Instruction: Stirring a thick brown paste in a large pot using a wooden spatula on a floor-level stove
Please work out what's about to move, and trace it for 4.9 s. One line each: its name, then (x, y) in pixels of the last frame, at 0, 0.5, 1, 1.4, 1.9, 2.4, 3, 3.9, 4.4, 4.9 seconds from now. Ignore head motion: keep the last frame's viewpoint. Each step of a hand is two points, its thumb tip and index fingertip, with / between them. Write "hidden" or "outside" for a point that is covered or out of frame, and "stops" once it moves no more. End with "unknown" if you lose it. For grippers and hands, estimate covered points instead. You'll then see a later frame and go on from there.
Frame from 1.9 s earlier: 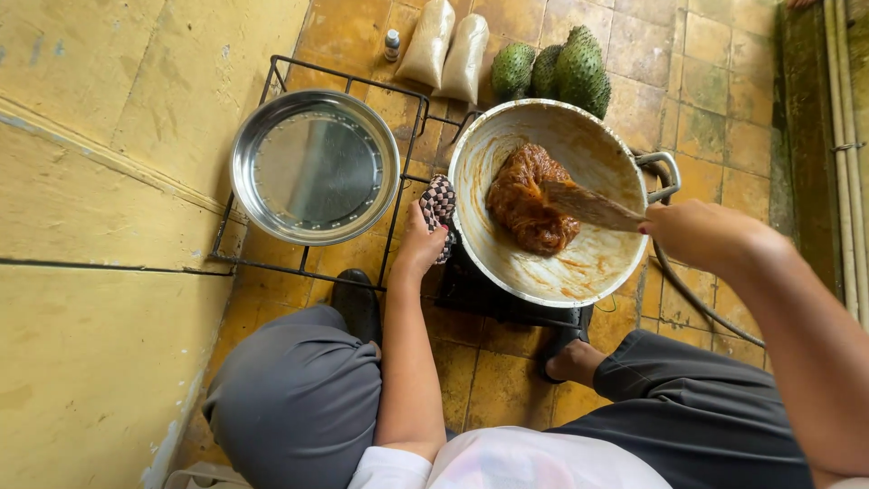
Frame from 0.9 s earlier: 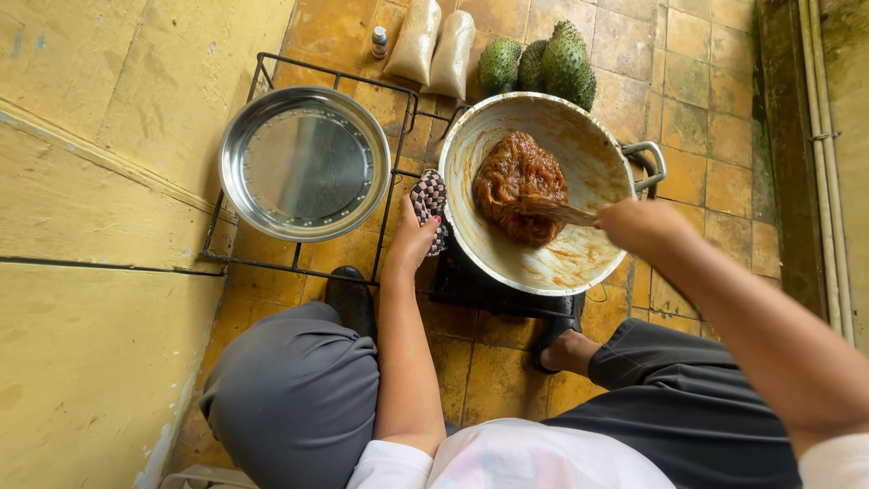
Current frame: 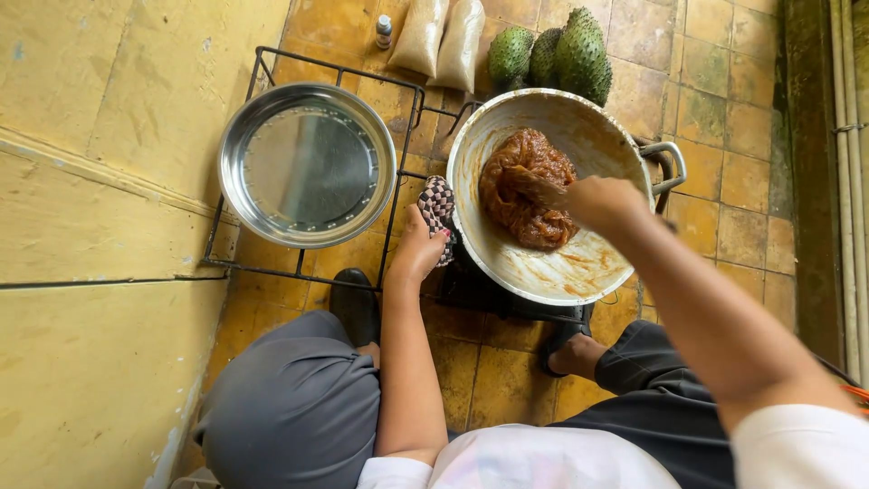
wooden spatula: (559, 196) (575, 178) (593, 199) (624, 202) (612, 217) (581, 216) (564, 201) (655, 231) (512, 235) (588, 222)
right hand: (594, 204)/(595, 217) (615, 183)/(621, 208) (618, 203)/(627, 211) (652, 201)/(658, 223) (644, 227)/(646, 248) (617, 226)/(618, 243) (597, 212)/(596, 226) (666, 239)/(672, 237) (510, 248)/(517, 258) (599, 223)/(576, 225)

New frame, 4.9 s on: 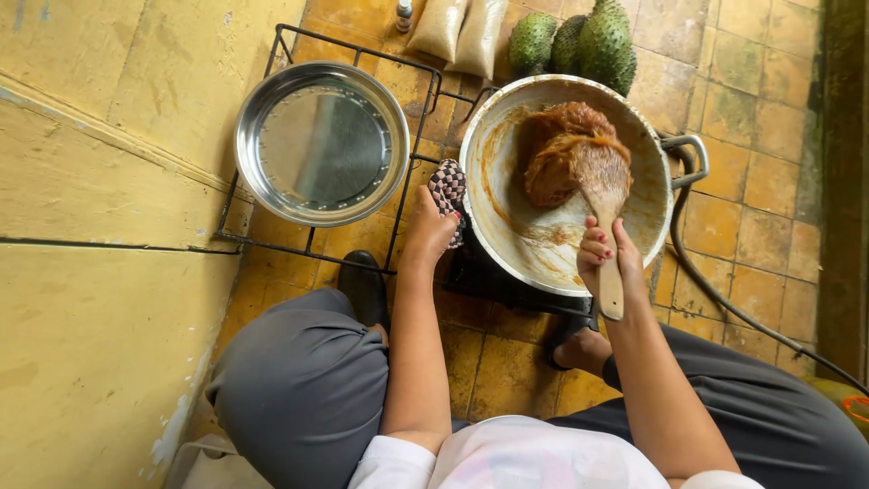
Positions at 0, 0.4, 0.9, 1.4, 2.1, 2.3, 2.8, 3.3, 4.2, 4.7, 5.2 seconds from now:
wooden spatula: (606, 217) (643, 243) (602, 254) (638, 260) (550, 159) (589, 179) (614, 230) (656, 213) (674, 225) (679, 220) (539, 226)
right hand: (617, 220)/(593, 220) (660, 243)/(627, 247) (610, 255)/(588, 276) (654, 278)/(670, 279) (544, 181)/(548, 199) (591, 171)/(580, 197) (619, 231)/(598, 259) (662, 237)/(658, 251) (692, 247)/(694, 227) (681, 231)/(681, 218) (550, 237)/(548, 243)

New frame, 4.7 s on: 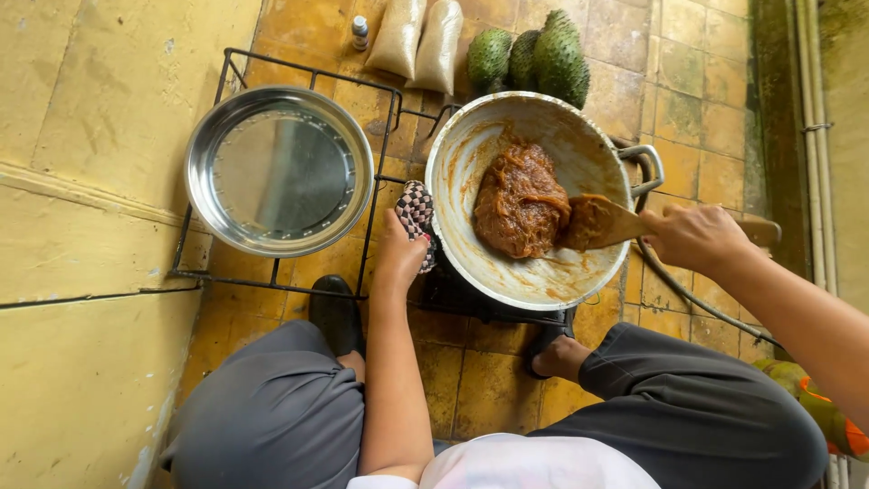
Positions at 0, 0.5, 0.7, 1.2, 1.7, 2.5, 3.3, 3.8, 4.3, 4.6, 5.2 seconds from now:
wooden spatula: (641, 224) (509, 237) (509, 200) (586, 263) (574, 255) (516, 243) (563, 246) (575, 242) (636, 270) (617, 247) (643, 239)
left hand: (422, 237)/(404, 219) (424, 237)/(404, 217) (425, 235)/(406, 215) (422, 231)/(398, 206) (422, 225)/(391, 200) (428, 232)/(403, 208) (424, 234)/(412, 216) (427, 233)/(405, 211) (425, 234)/(412, 218) (427, 230)/(410, 212) (419, 233)/(391, 209)
right hand: (644, 235)/(643, 221) (520, 248)/(519, 253) (518, 203)/(499, 219) (597, 266)/(571, 277) (585, 256)/(567, 277) (539, 271)/(549, 272) (570, 241)/(554, 268) (593, 266)/(594, 270) (665, 271)/(673, 293) (638, 247)/(652, 265) (669, 246)/(668, 259)

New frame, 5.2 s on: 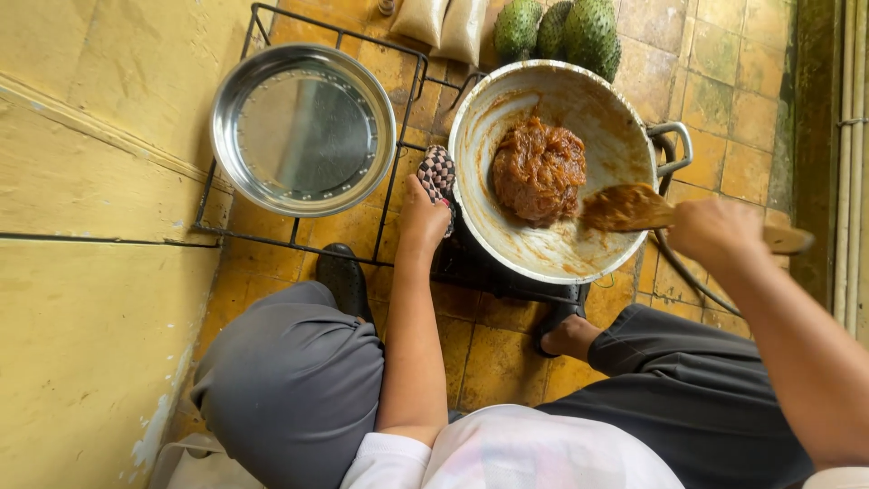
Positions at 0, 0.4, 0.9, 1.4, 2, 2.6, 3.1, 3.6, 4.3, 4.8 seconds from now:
wooden spatula: (665, 216) (680, 192) (523, 207) (599, 212) (610, 197) (596, 199) (555, 233) (546, 130) (564, 146) (600, 212)
left hand: (437, 199)/(410, 174) (437, 202)/(416, 180) (442, 203)/(416, 180) (441, 203)/(420, 181) (436, 201)/(424, 181) (446, 199)/(413, 169) (444, 203)/(416, 174) (441, 209)/(432, 187) stops
right hand: (691, 224)/(689, 237) (692, 201)/(687, 200) (528, 214)/(529, 222) (606, 210)/(579, 214) (618, 204)/(587, 218) (619, 225)/(615, 242) (595, 259)/(598, 261) (541, 190)/(555, 185) (559, 147)/(555, 171) (607, 216)/(587, 247)

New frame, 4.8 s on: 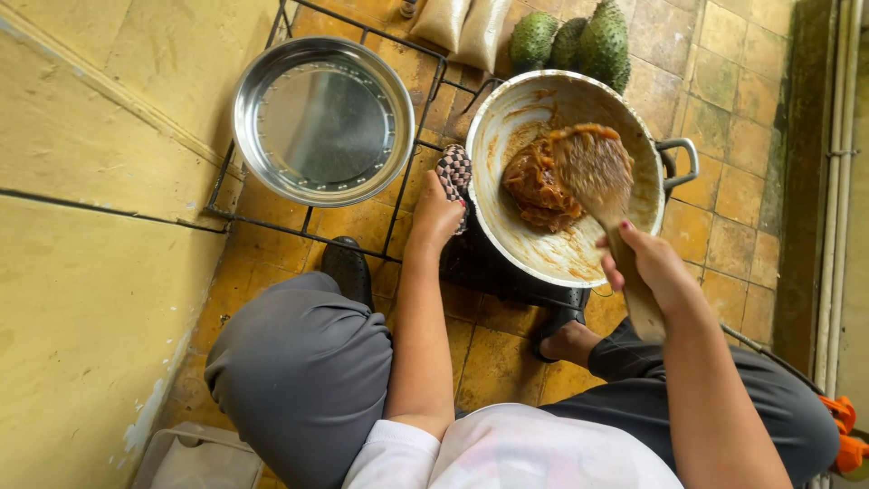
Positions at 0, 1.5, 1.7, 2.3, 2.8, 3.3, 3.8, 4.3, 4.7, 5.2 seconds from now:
wooden spatula: (612, 220) (641, 223) (699, 231) (641, 144) (661, 125) (669, 139) (588, 240) (576, 198) (640, 231) (633, 235)
left hand: (454, 206)/(443, 183) (457, 199)/(440, 168) (455, 199)/(426, 171) (451, 207)/(438, 187) (450, 210)/(424, 177) (446, 202)/(415, 167) (447, 203)/(428, 176) stops
right hand: (619, 224)/(597, 254) (661, 241)/(666, 243) (709, 247)/(711, 242) (661, 169)/(654, 131) (686, 149)/(675, 109) (690, 151)/(672, 131) (595, 252)/(597, 242) (581, 192)/(556, 206) (640, 235)/(619, 253) (656, 276)/(654, 274)

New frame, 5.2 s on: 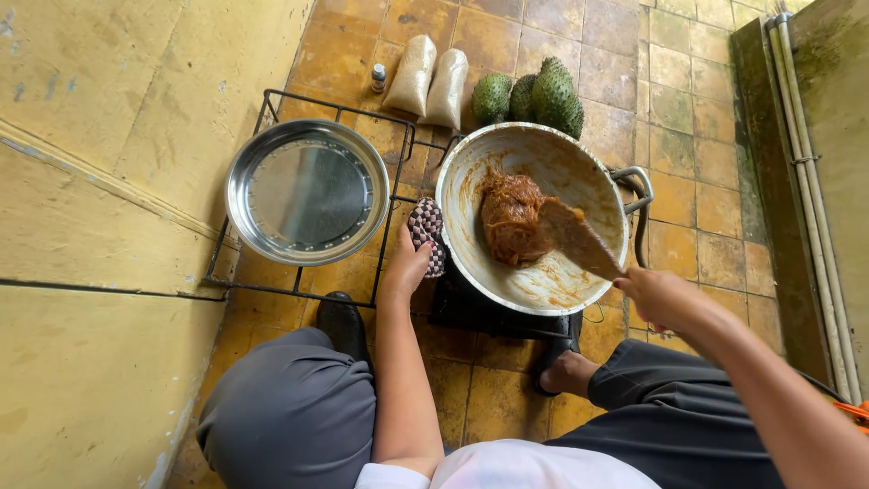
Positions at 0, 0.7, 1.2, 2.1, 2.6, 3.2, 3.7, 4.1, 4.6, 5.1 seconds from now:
wooden spatula: (600, 259) (578, 260) (581, 223) (535, 259) (545, 221) (615, 225) (612, 247) (600, 263) (513, 205) (588, 257)
left hand: (429, 245)/(405, 222) (429, 247)/(407, 229) (430, 248)/(407, 228) (429, 249)/(403, 235) (432, 245)/(408, 232) (428, 242)/(409, 231) (428, 243)/(408, 230) (429, 246)/(415, 239) stops
right hand: (627, 295)/(627, 293) (622, 295)/(609, 284) (602, 231)/(622, 239) (547, 281)/(552, 275) (553, 230)/(533, 237) (617, 247)/(589, 264) (654, 267)/(663, 279) (607, 272)/(610, 272) (520, 210)/(502, 224) (600, 255)/(579, 265)

